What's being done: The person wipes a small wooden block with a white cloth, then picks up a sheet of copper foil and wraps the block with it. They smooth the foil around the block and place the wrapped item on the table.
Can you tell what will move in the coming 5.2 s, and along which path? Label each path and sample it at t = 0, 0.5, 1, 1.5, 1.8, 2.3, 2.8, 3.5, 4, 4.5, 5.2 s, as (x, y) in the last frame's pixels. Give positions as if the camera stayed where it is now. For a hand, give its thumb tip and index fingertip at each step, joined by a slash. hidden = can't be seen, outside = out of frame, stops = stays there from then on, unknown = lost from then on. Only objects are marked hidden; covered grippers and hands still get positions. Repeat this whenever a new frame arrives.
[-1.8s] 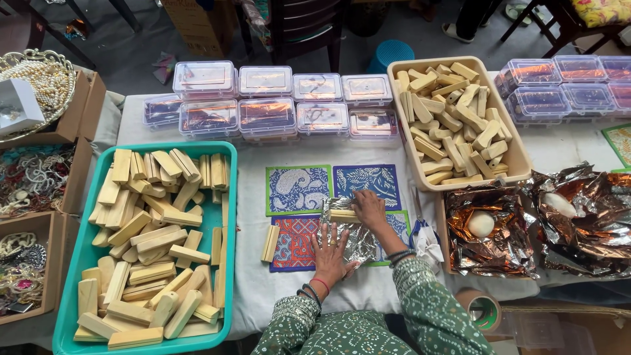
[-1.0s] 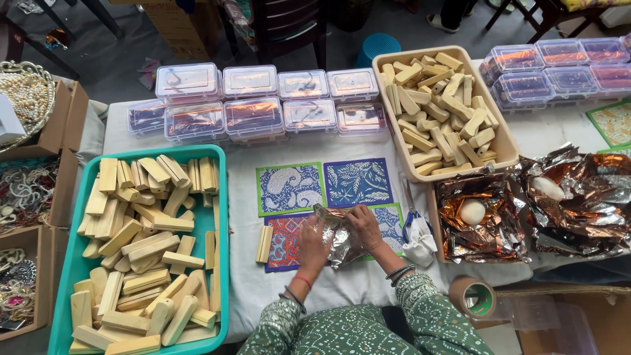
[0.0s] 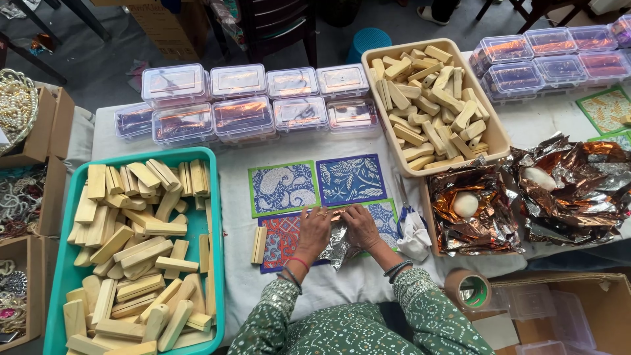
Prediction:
copper and silver foil sheet: (337, 239) (331, 224) (336, 226) (332, 232) (333, 234) (334, 235) (334, 232) (337, 246) (338, 242) (344, 243) (331, 233)
left hand: (328, 224)/(331, 210) (326, 230)/(329, 215) (347, 249)/(346, 233) (346, 269)/(353, 252) (347, 272)/(355, 252) (348, 272)/(355, 251) (346, 273)/(354, 253) (327, 223)/(334, 201) (315, 232)/(320, 229) (341, 242)/(341, 227) (335, 248)/(338, 228)
right hand: (347, 224)/(341, 214) (355, 217)/(354, 197) (354, 233)/(349, 224) (344, 224)/(343, 210) (345, 224)/(343, 212) (344, 223)/(344, 210) (349, 211)/(348, 204) (352, 232)/(350, 226) (356, 231)/(352, 224) (360, 232)/(355, 226) (347, 227)/(344, 215)

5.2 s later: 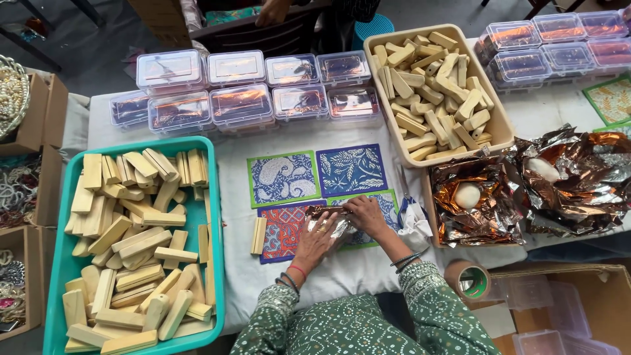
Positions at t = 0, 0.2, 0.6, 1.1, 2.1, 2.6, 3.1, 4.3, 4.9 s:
copper and silver foil sheet: (330, 223) (328, 228) (334, 225) (335, 210) (338, 227) (328, 224) (336, 225) (326, 220) (325, 224)
left hand: (334, 239)/(336, 219) (310, 234)/(308, 223) (330, 214)/(328, 198) (330, 219)/(328, 203) (324, 209)/(326, 202) (290, 208)/(287, 202) (326, 208)/(329, 203) (342, 245)/(339, 232) (348, 263)/(347, 244)
right hand: (346, 217)/(343, 206) (346, 215)/(343, 202) (346, 214)/(342, 200) (357, 196)/(352, 180) (346, 208)/(339, 201) (344, 209)/(339, 200) (345, 208)/(341, 201) (342, 217)/(338, 207) (343, 212)/(337, 203)

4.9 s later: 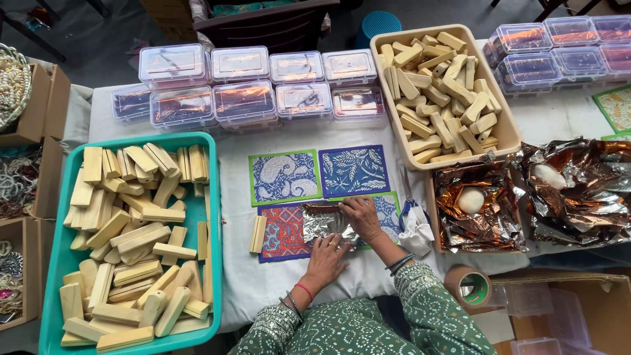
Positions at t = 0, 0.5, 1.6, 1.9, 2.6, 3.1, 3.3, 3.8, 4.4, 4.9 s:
copper and silver foil sheet: (327, 224) (328, 223) (323, 209) (326, 210) (325, 209) (338, 211) (341, 202) stops
left hand: (349, 264)/(348, 244) (350, 275)/(353, 248) (348, 262)/(346, 237) (316, 215)/(314, 218) (301, 198)/(297, 200) (325, 200)/(327, 195) stops
right hand: (345, 213)/(340, 203) (343, 218)/(339, 211) (338, 201)/(332, 187) (340, 204)/(333, 188) (340, 207)/(333, 187) (344, 202)/(337, 188) (356, 198)/(356, 187) (357, 189)/(350, 180) (363, 196)/(365, 196) (360, 187)/(360, 179)

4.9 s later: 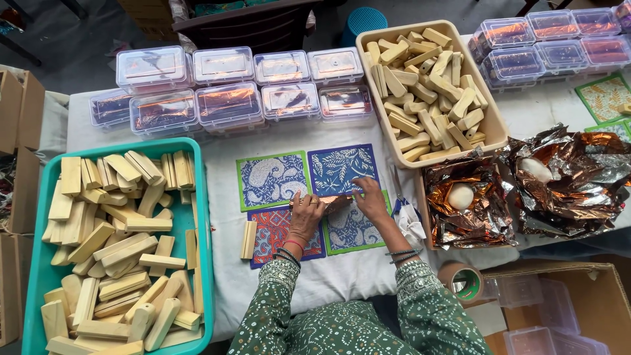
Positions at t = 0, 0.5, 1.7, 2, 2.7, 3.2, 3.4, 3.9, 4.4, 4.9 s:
copper and silver foil sheet: (334, 202) (327, 205) (323, 214) (323, 214) (320, 216) (320, 217) (317, 218) (328, 217) (327, 216) (319, 223)
left hand: (316, 207)/(318, 204) (318, 209)/(319, 207) (317, 214)/(311, 196) (315, 213)/(314, 207) (304, 201)/(301, 189) (301, 217)/(304, 216) (295, 225)/(299, 220) (320, 215)/(325, 205) (320, 224)/(323, 214) (308, 220)/(304, 216)
right hand: (352, 190)/(352, 182) (326, 200)/(326, 195) (330, 215)/(331, 208) (331, 215)/(331, 209) (332, 216)/(331, 210) (332, 216)/(331, 211) (330, 216)/(331, 211) (331, 215)/(329, 207) (333, 217)/(329, 205) (332, 225)/(327, 217)

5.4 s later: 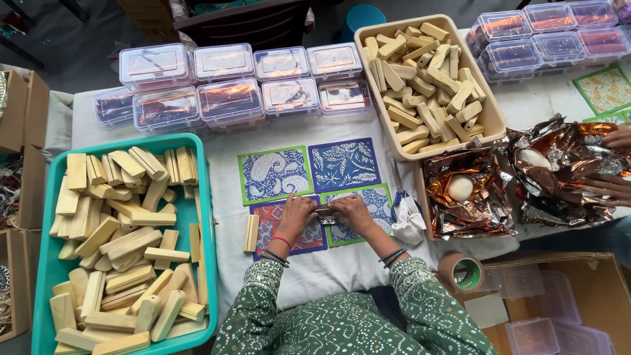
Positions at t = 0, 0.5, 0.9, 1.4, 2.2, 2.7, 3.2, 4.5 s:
copper and silver foil sheet: (324, 213) (316, 210) (324, 213) (330, 216) (281, 204) (237, 209) (234, 211) (235, 220)
small wooden block bundle: (251, 233) (251, 233) (251, 233) (251, 233) (250, 233) (249, 233) (281, 225) (303, 201)
left hand: (317, 215)/(315, 208) (299, 218)/(301, 201) (317, 217)/(315, 198) (321, 222)/(321, 213) (272, 221)/(262, 211) (238, 226)/(229, 227) (241, 229)/(216, 223) (317, 232)/(310, 212)
right hand: (333, 214)/(329, 206) (335, 218)/(333, 211) (335, 220)/(332, 206) (339, 221)/(337, 210) (289, 210)/(287, 185) (259, 231)/(245, 219) (295, 231)/(294, 221) (438, 182)/(447, 178)

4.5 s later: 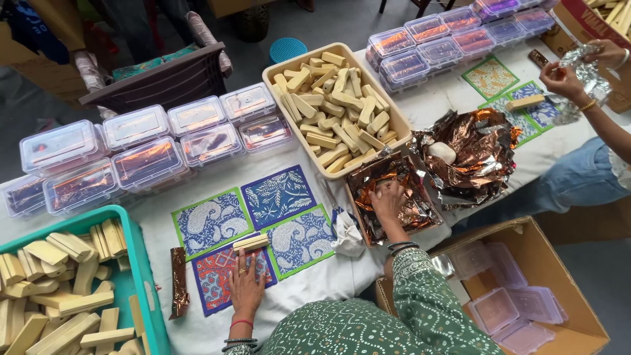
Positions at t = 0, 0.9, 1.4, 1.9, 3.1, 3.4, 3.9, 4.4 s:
small wooden block bundle: (250, 243) (250, 243) (250, 243) (250, 243) (250, 243) (250, 243) (242, 244) (283, 195)
copper and silver foil sheet: hidden (380, 180) (304, 209) (288, 233) (273, 251) (280, 259) (287, 277) (276, 252)
smooth white oval stone: (386, 186) (402, 201) stops
left hand: (264, 272)/(254, 253) (263, 272)/(253, 253) (252, 247)/(249, 241) (255, 262)/(267, 259) (271, 260)/(269, 250) (277, 267)/(275, 258) (279, 283)/(272, 272) (273, 260)/(272, 251)
right hand: (370, 195)/(378, 190) (409, 174)/(409, 177) (322, 204)/(324, 201) (303, 209)/(306, 200) (306, 264)/(282, 260) (281, 244)/(280, 239) (252, 253)/(245, 242) (278, 205)/(280, 195)

